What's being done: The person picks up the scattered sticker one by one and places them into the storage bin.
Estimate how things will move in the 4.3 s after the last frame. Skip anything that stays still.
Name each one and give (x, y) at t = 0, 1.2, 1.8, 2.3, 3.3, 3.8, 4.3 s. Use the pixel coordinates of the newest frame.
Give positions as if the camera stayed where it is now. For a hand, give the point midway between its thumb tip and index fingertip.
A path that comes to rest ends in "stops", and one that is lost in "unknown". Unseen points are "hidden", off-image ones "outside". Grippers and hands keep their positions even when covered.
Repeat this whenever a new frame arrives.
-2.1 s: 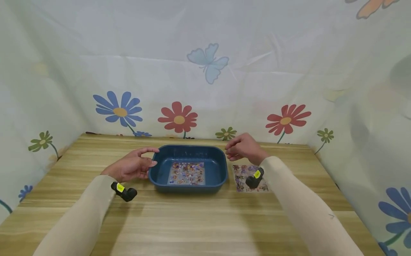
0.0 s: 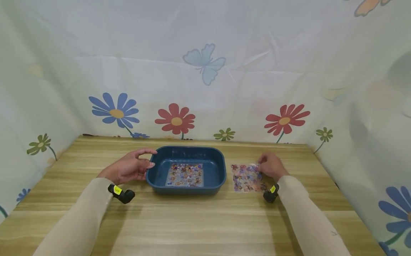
clear sticker sheet with small cartoon figures: (248, 177) (251, 175) (250, 174) (251, 172) (246, 166) (237, 166) (224, 164)
right hand: (253, 165) (258, 160) (258, 159) (258, 157) (252, 152) (243, 152) (233, 150)

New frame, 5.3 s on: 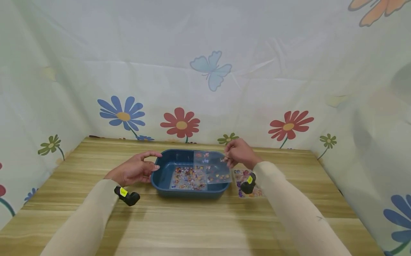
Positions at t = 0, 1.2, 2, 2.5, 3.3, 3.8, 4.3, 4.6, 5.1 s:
clear sticker sheet with small cartoon figures: (212, 167) (194, 169) (191, 172) (189, 175) (190, 177) stops
right hand: (221, 153) (204, 155) (201, 160) (199, 160) (199, 163) (203, 164) stops

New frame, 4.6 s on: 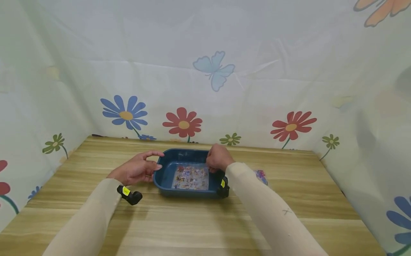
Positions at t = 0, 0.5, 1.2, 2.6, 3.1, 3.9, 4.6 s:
right hand: (205, 163) (207, 164) (208, 163) (208, 158) (215, 156) (228, 154) (243, 156)

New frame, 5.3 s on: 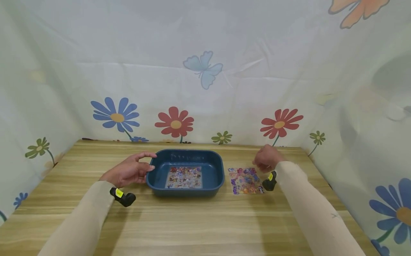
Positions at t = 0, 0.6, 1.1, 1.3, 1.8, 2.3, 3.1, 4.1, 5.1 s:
clear sticker sheet with purple, pink and orange figures: (245, 181) (245, 181) (244, 182) (244, 182) (244, 180) (245, 178) (245, 177) (247, 171) (242, 165)
right hand: (250, 162) (250, 170) (251, 170) (251, 170) (250, 171) (248, 168) (248, 163) (252, 160) (249, 155)

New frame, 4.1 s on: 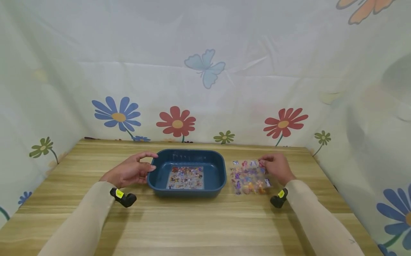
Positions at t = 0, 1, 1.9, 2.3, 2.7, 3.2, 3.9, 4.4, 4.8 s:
clear sticker sheet with purple, pink and orange figures: (250, 175) (247, 169) (236, 168) (226, 168) (219, 167) (213, 167) (205, 167) (198, 168) (193, 170)
right hand: (255, 160) (251, 155) (239, 153) (232, 153) (226, 152) (221, 151) (213, 151) (208, 153) (203, 154)

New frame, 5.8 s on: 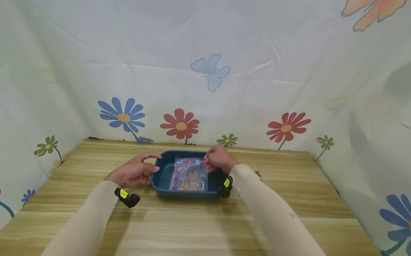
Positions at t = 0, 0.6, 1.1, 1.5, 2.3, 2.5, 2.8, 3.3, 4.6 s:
right hand: (201, 160) (199, 163) (199, 164) (199, 165) (204, 165) (205, 164) (203, 163) (211, 159) (238, 160)

